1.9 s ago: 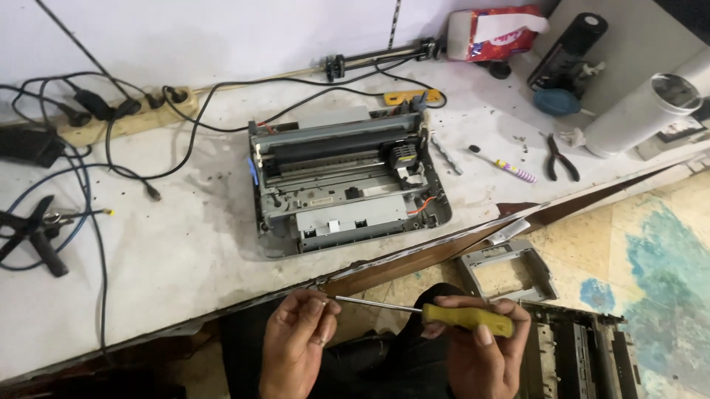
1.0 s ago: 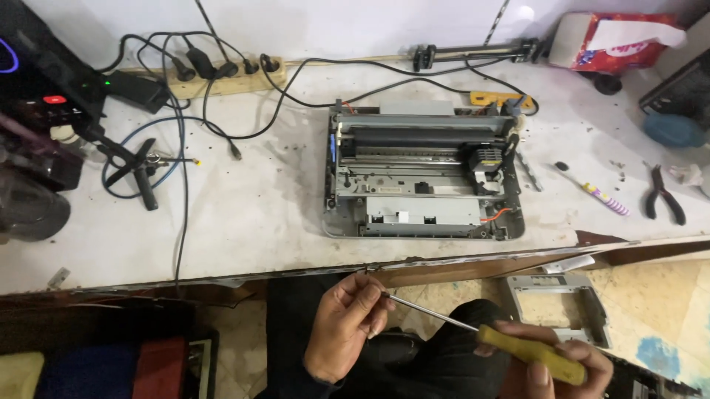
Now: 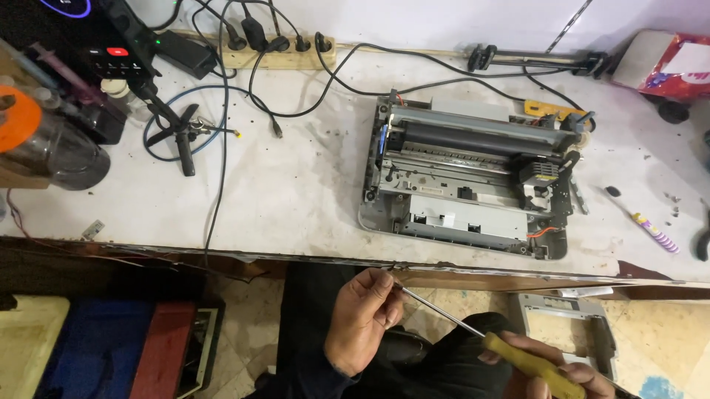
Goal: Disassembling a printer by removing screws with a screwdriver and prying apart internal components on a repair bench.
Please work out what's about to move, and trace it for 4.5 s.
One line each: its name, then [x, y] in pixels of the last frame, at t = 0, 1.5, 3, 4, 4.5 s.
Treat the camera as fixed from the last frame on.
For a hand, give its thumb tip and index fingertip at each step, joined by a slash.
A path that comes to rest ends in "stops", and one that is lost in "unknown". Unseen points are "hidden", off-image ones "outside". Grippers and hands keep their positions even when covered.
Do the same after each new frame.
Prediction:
yellow-handled screwdriver: [499, 347] [542, 306] [414, 200] [414, 195] [419, 191]
left hand: [389, 277]/[391, 289] [383, 295]/[402, 279] [362, 295]/[379, 291] [383, 311]/[392, 301] [381, 305]/[387, 303]
right hand: [543, 381]/[565, 369] [569, 318]/[618, 318] [396, 212]/[403, 169] [388, 210]/[423, 163] [406, 193]/[425, 170]

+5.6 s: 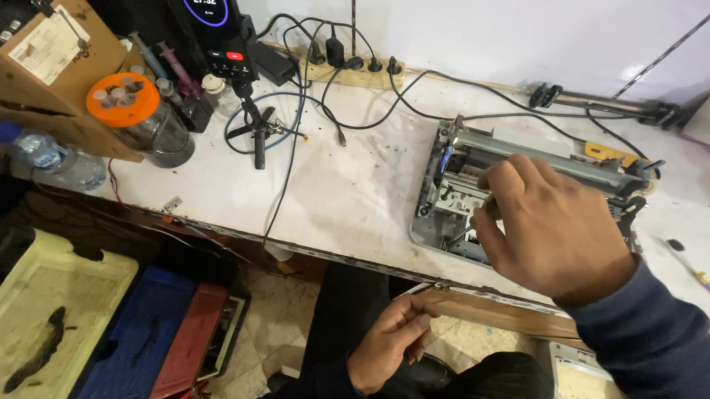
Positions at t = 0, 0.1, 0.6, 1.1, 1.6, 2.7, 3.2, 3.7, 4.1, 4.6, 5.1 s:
yellow-handled screwdriver: [488, 211] [487, 209] [492, 212] hidden hidden [619, 302] [601, 395] [592, 381] [605, 386] [623, 398] [603, 392]
small metal screw: hidden hidden hidden hidden hidden hidden [470, 301] [458, 303] [459, 314] [460, 311] [465, 319]
left hand: [427, 315]/[436, 316] [427, 315]/[435, 317] [391, 294]/[398, 287] [371, 258]/[384, 259] [372, 260]/[385, 258] [407, 291]/[413, 289] [455, 306]/[466, 293] [456, 310]/[461, 299] [453, 324]/[465, 310] [455, 321]/[466, 305] [462, 327]/[467, 316]
right hand: [474, 205]/[499, 192] [469, 200]/[506, 202] [466, 202]/[507, 198] [476, 205]/[498, 188] [484, 200]/[500, 195] [675, 322]/[648, 317] outside outside outside outside outside

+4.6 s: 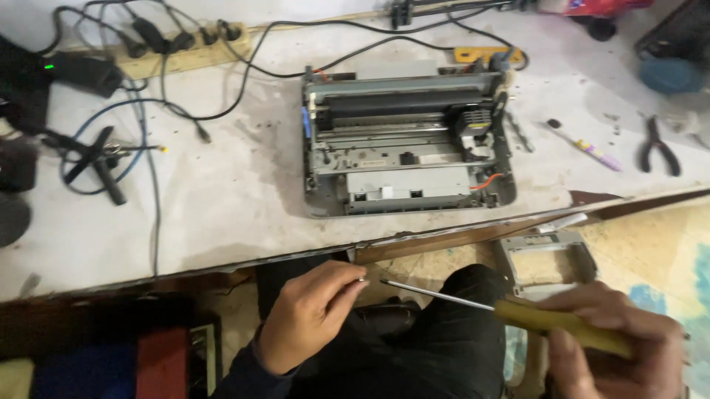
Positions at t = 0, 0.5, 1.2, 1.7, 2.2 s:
yellow-handled screwdriver: [510, 313] [495, 312] [507, 318] [521, 311] [532, 282]
small metal screw: [363, 279] [368, 286] [383, 291] hidden hidden
left hand: [361, 291]/[367, 272] [368, 295]/[369, 283] [378, 299]/[388, 284] [383, 292]/[389, 281] [386, 191]/[381, 194]
right hand: [561, 326]/[593, 317] [544, 319]/[577, 315] [554, 326]/[584, 326] [567, 320]/[595, 316] [566, 283]/[581, 281]

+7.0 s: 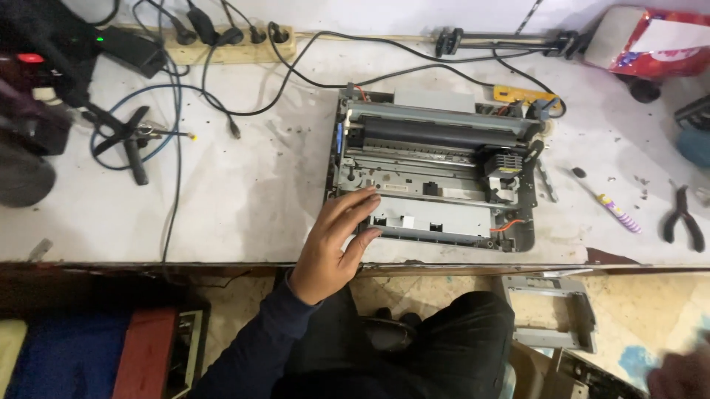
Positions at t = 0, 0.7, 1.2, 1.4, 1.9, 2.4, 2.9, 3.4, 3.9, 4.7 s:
yellow-handled screwdriver: hidden [661, 283] [628, 289] [614, 291] [558, 308] [476, 345] [478, 382] [482, 398] [537, 333] [550, 242]
open gray dot-matrix printer: [435, 172] [435, 172] [435, 172] [435, 172] [435, 172] [435, 172] [435, 172] [435, 172] [435, 172] [405, 174]
left hand: [377, 231]/[378, 199] [375, 230]/[377, 202] [379, 233]/[378, 203] [383, 236]/[377, 202] [393, 234]/[376, 204] [392, 227]/[379, 207] [373, 233]/[381, 217] [366, 227]/[376, 209] [326, 221]/[317, 202] [325, 212]/[327, 205]
right hand: [681, 320]/[683, 338] [625, 267]/[627, 287] [597, 274]/[597, 290] [586, 276]/[584, 293] [531, 293]/[534, 312] [452, 331]/[456, 342] [452, 365]/[457, 377] [457, 379]/[461, 391] [516, 320]/[521, 301] [529, 243]/[533, 251]

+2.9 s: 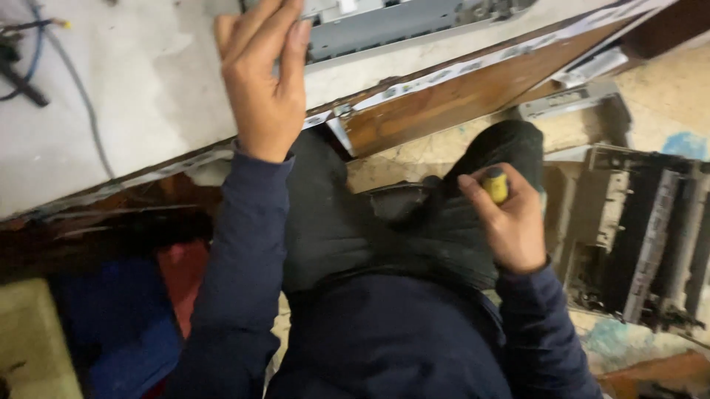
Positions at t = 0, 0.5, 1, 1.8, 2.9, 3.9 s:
yellow-handled screwdriver: [496, 187] [503, 202] [560, 103] outside outside outside
open gray dot-matrix printer: [388, 17] [388, 17] [388, 17] outside outside outside
left hand: [299, 23]/outside [294, 27]/outside [244, 42]/[222, 19] [253, 46]/[254, 37] outside outside
right hand: [463, 180]/[472, 191] [471, 193]/[479, 204] [530, 95]/[535, 73] outside/[544, 2] outside outside

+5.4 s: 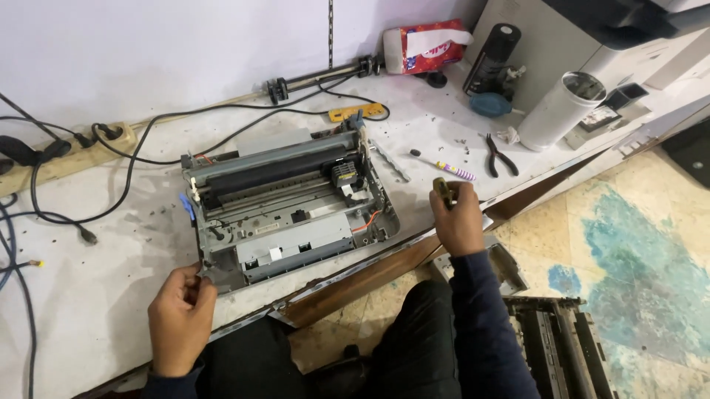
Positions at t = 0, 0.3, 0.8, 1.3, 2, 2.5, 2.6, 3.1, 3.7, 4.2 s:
yellow-handled screwdriver: [444, 193] [442, 204] [372, 291] [310, 306] [349, 304] [419, 244] [431, 236] [441, 203] [440, 193] [439, 192]
open gray dot-matrix printer: [288, 205] [289, 206] [291, 208] [291, 207] [292, 201] [302, 200] [306, 195] [302, 185] [301, 174] [301, 173]
left hand: [206, 286]/[206, 277] [206, 286]/[204, 274] [206, 286]/[204, 275] [205, 285]/[205, 273] [205, 284]/[203, 273] [203, 283]/[200, 270] [190, 282]/[193, 267] [165, 261]/[175, 252] [160, 233]/[170, 251] [186, 233]/[177, 239]
right hand: [432, 195]/[446, 192] [427, 201]/[443, 200] [350, 288]/[359, 255] [294, 306]/[342, 249] [335, 298]/[363, 255] [389, 237]/[403, 224] [399, 224]/[413, 210] [407, 188]/[421, 182] [405, 177]/[420, 174] [404, 176]/[419, 173]

